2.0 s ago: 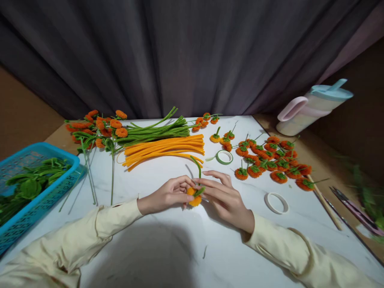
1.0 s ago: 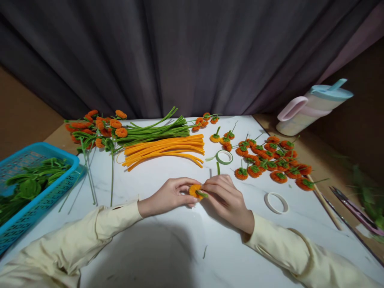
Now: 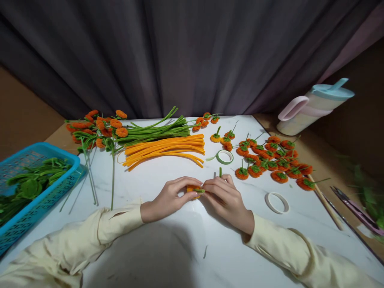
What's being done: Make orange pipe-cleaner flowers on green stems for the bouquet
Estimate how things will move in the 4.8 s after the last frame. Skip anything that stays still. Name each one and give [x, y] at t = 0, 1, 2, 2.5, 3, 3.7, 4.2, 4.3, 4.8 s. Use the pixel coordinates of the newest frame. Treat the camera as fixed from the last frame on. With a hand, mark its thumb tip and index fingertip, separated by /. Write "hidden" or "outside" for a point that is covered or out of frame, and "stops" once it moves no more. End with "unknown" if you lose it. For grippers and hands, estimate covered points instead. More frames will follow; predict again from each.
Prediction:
orange pipe-cleaner flower with green stem: [194, 190] [189, 183] [193, 207] [195, 210] [192, 210] [200, 187] [198, 185] [198, 185] [199, 190]
wooden stick: [326, 204] [326, 204] [323, 192] [322, 189] outside [293, 162] [231, 180] [230, 180] [239, 178]
left hand: [198, 194]/[202, 188] [191, 179]/[191, 179] [195, 203]/[198, 203] [197, 206]/[201, 203] [194, 207]/[200, 203] [203, 182]/[204, 181] [201, 180]/[203, 180] [200, 180]/[203, 181] [204, 183]/[204, 186]
right hand: [204, 191]/[201, 192] [209, 182]/[207, 184] [270, 185]/[265, 178] [321, 195]/[314, 189] outside/[356, 204] [246, 168]/[246, 169] [218, 188]/[219, 195] [218, 188]/[215, 193] [215, 188]/[214, 190]

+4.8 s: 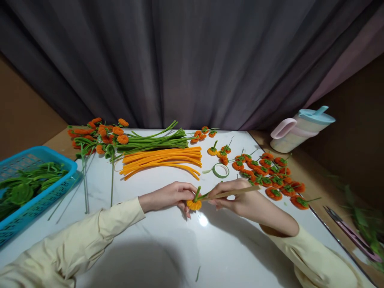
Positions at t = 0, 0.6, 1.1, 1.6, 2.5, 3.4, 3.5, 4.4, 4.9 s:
orange pipe-cleaner flower with green stem: [194, 203] [195, 207] [196, 200] [195, 199] [193, 193] [195, 190] stops
wooden stick: [232, 193] [232, 202] [234, 205] [233, 207] [229, 208] [234, 201] [233, 204] [236, 200] [238, 200]
left hand: [199, 197]/[199, 199] [199, 200]/[201, 203] [197, 199]/[201, 197] [197, 199]/[199, 198] [195, 199]/[199, 191] [192, 193]/[195, 192] [192, 193]/[195, 193] [198, 204]/[197, 184] [194, 193]/[201, 183]
right hand: [210, 202]/[209, 204] [207, 205]/[203, 209] [214, 202]/[204, 205] [216, 201]/[205, 208] [212, 200]/[208, 208] [207, 193]/[209, 202] [208, 193]/[208, 203] [203, 194]/[209, 204] [207, 196]/[210, 205]

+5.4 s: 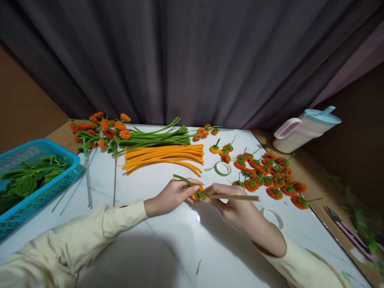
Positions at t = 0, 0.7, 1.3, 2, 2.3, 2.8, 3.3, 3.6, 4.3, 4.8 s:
orange pipe-cleaner flower with green stem: [199, 194] [201, 191] [199, 194] [192, 179] [195, 182] [198, 187] [202, 196] [207, 201] [192, 180] [192, 183]
wooden stick: [232, 197] [238, 185] [242, 187] [214, 211] [190, 239] [190, 239] [190, 239] [190, 239] [191, 242] [194, 236]
left hand: [201, 187]/[205, 187] [200, 191]/[207, 183] [200, 189]/[205, 189] [192, 176]/[191, 172] [193, 180]/[195, 177] [196, 191]/[201, 180] [199, 207]/[208, 188] [197, 182]/[205, 185] [193, 173]/[198, 176] [191, 177]/[198, 173]
right hand: [211, 196]/[208, 204] [206, 193]/[209, 197] [209, 195]/[209, 199] [208, 211]/[224, 217] [200, 192]/[202, 200] [201, 190]/[204, 199] [209, 203]/[215, 206] [214, 203]/[220, 206] [190, 230]/[202, 240] [190, 232]/[184, 228]

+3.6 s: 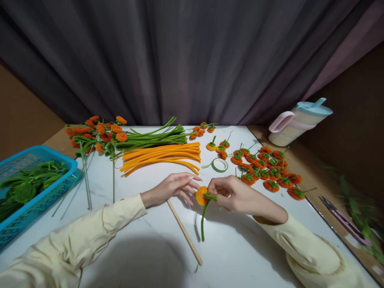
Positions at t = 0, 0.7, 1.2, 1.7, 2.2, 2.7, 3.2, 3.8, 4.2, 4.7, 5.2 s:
orange pipe-cleaner flower with green stem: [203, 197] [189, 178] stops
wooden stick: [184, 231] [187, 236] [191, 231] [199, 233] [199, 233] [199, 233] [199, 233] [199, 233] [198, 233] [212, 216] [220, 200]
left hand: [194, 179]/[202, 182] [189, 171]/[194, 174] [187, 175]/[195, 170] [188, 176]/[195, 173] [187, 175]/[194, 174] [187, 175]/[194, 174] [188, 176]/[194, 174] [188, 175]/[194, 175] [187, 175]/[194, 175] [186, 170]/[196, 173] [187, 172]/[197, 174]
right hand: [210, 199]/[216, 201] [188, 226]/[200, 235] [188, 229]/[183, 225] [188, 227]/[182, 222] [187, 225]/[181, 220] [187, 225]/[180, 220] [186, 225]/[180, 219] [186, 225]/[179, 218] [186, 224]/[179, 218] [210, 214]/[194, 202] [212, 193]/[206, 195]

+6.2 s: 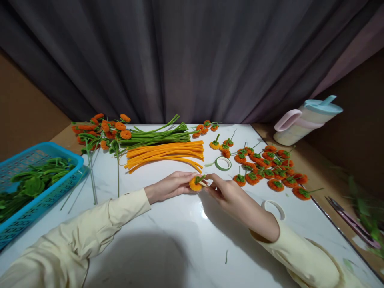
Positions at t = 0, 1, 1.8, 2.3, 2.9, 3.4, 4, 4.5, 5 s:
wooden stick: [229, 196] [233, 195] [234, 192] [234, 190] [235, 188] [232, 190] [231, 186] [236, 189] [229, 191]
left hand: [197, 175]/[204, 179] [195, 174]/[200, 175] [194, 175]/[202, 176] [194, 175]/[202, 176] [194, 175]/[202, 176] [194, 175]/[201, 175] [193, 171]/[199, 184] stops
right hand: [209, 187]/[204, 185] [211, 185]/[201, 180] [213, 185]/[200, 175] [215, 183]/[202, 175] [221, 188]/[203, 174] [210, 181]/[199, 179] [215, 187]/[196, 178] [217, 184]/[201, 182] [210, 188]/[193, 180]

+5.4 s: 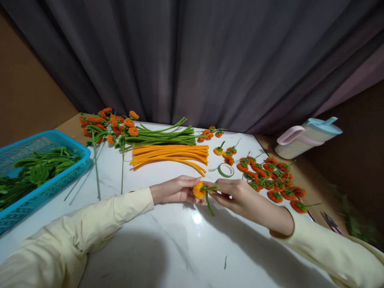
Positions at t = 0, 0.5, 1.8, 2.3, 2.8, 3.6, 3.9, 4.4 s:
wooden stick: [235, 197] [236, 202] [235, 208] [235, 211] [235, 211] [233, 214] [233, 208] [233, 199]
left hand: [202, 178]/[208, 189] [203, 181]/[206, 192] [206, 206]/[212, 183] [203, 195]/[212, 188] [205, 191]/[212, 181] [203, 180]/[206, 178] [205, 182]/[207, 181] [209, 191]/[210, 190]
right hand: [213, 194]/[209, 199] [225, 201]/[213, 204] [215, 194]/[215, 206] [214, 199]/[213, 209] [214, 196]/[211, 206] [219, 202]/[213, 194] [217, 203]/[210, 201] [217, 195]/[207, 198]

